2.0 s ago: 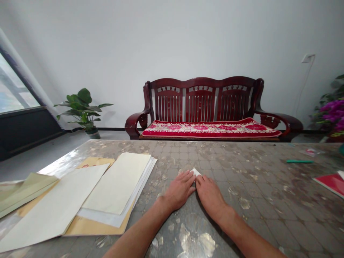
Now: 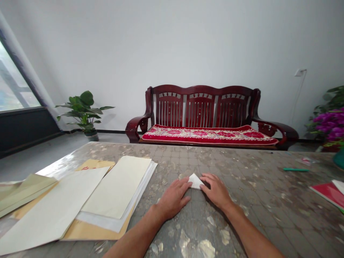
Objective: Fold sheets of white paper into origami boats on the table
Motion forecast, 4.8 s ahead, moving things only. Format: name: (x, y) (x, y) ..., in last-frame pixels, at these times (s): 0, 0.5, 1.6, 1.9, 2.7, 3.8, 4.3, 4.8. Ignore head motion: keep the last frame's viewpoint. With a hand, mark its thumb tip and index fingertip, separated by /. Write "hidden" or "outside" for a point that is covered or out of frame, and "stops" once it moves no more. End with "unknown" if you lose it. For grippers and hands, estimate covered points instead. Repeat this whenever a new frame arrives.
white folded paper boat: (195, 182) (195, 183) (196, 182) (193, 184) (191, 189) stops
left hand: (188, 198)/(193, 185) (187, 185)/(189, 173) (194, 187)/(198, 177) (187, 186)/(195, 178) (187, 193)/(192, 187) (185, 186)/(182, 191) (185, 186)/(182, 187) (184, 189)/(181, 189)
right hand: (202, 185)/(199, 179) (203, 191)/(199, 173) (197, 183)/(196, 167) (197, 185)/(192, 170) (198, 190)/(192, 190) (195, 185)/(196, 191) (195, 184)/(196, 188) (194, 185)/(195, 186)

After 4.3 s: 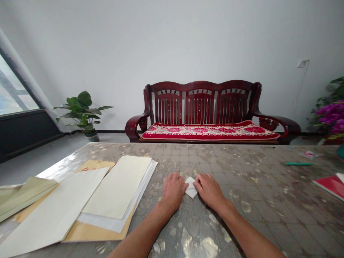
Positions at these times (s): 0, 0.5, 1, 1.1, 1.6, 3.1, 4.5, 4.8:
white folded paper boat: (191, 188) (190, 187) (190, 187) (190, 187) (191, 188) (189, 177) (192, 180) (192, 181)
left hand: (186, 184)/(183, 185) (185, 187)/(182, 187) (184, 183)/(183, 183) (184, 184)/(186, 179) (184, 187)/(192, 179) (185, 173)/(183, 176) (186, 180)/(184, 185) (185, 180)/(184, 183)
right hand: (196, 182)/(197, 186) (195, 182)/(197, 184) (196, 182)/(197, 183) (197, 182)/(198, 181) (194, 181)/(196, 174) (195, 185)/(196, 175) (198, 181)/(198, 185) (198, 180)/(197, 181)

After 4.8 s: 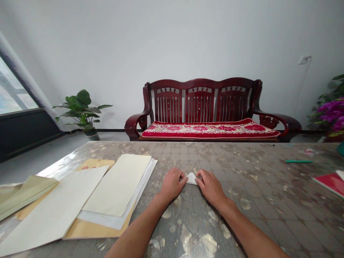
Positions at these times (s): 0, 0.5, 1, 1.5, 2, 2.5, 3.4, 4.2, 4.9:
white folded paper boat: (191, 178) (191, 179) (192, 178) (192, 179) (193, 181) (187, 184) (186, 184) (188, 186) (191, 171)
left hand: (185, 178)/(184, 181) (183, 179)/(187, 177) (187, 185)/(193, 178) (191, 192)/(194, 179) (185, 190)/(192, 177) (181, 188)/(187, 178) (181, 182)/(187, 173) (184, 178)/(186, 180) (174, 168)/(176, 171)
right hand: (198, 178)/(197, 178) (197, 180)/(195, 183) (193, 190)/(191, 182) (191, 191)/(191, 177) (199, 183)/(199, 183) (199, 180)/(195, 178) (192, 187)/(190, 181) (193, 180)/(189, 182) (209, 168)/(206, 170)

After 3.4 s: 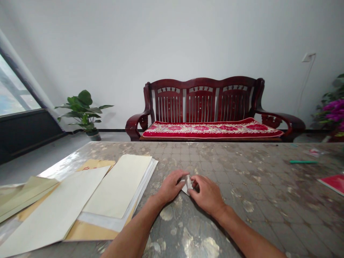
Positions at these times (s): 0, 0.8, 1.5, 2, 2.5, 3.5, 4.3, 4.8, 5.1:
white folded paper boat: (188, 185) (190, 188) (192, 172) (194, 174) (194, 176) (194, 186) (194, 188) (195, 186) (198, 186)
left hand: (182, 183)/(188, 174) (186, 179)/(188, 181) (175, 169)/(177, 172) (177, 171)/(178, 173) (187, 180)/(185, 182) (191, 187)/(188, 191) (189, 189)/(191, 180) (187, 183)/(188, 178) (187, 187)/(197, 185)
right hand: (193, 188)/(191, 182) (195, 181)/(191, 183) (211, 170)/(208, 171) (211, 168)/(210, 171) (208, 172)/(206, 174) (198, 183)/(196, 189) (200, 188)/(199, 189) (201, 180)/(200, 176) (202, 178)/(201, 174)

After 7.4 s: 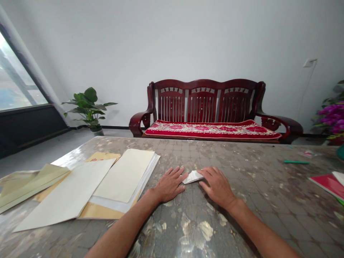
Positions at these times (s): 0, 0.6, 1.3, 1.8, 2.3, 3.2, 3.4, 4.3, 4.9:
white folded paper boat: (193, 177) (196, 178) (195, 178) (195, 178) (196, 178) (197, 176) (197, 177) (202, 185) (205, 187)
left hand: (184, 188)/(188, 175) (193, 184)/(193, 184) (189, 178)/(189, 181) (189, 177)/(189, 180) (192, 176)/(192, 174) (196, 180)/(193, 183) (197, 182)/(194, 183) (200, 189)/(200, 190) (203, 191)/(202, 194)
right hand: (203, 180)/(199, 175) (200, 181)/(199, 183) (202, 179)/(200, 180) (202, 178)/(199, 180) (207, 179)/(202, 177) (201, 180)/(201, 182) (202, 183)/(201, 184) (208, 183)/(207, 184) (210, 182)/(211, 185)

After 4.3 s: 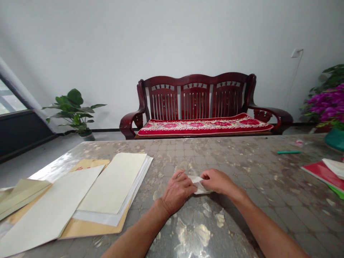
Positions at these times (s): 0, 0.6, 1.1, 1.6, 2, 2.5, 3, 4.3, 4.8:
white folded paper boat: (198, 185) (200, 187) (199, 181) (199, 183) (197, 186) (189, 175) (190, 171) (201, 169) (202, 170)
left hand: (195, 190)/(196, 191) (198, 192)/(197, 195) (196, 187)/(194, 190) (179, 171)/(183, 170) (193, 176)/(192, 169) (178, 173)/(178, 161) (181, 169)/(179, 161) (188, 174)/(190, 185) (187, 171)/(189, 172)
right hand: (204, 182)/(202, 183) (205, 181)/(207, 184) (211, 181)/(206, 175) (215, 175)/(209, 178) (207, 172)/(198, 173) (211, 185)/(198, 174) (201, 180)/(200, 181) (213, 168)/(209, 156) (215, 167)/(212, 156)

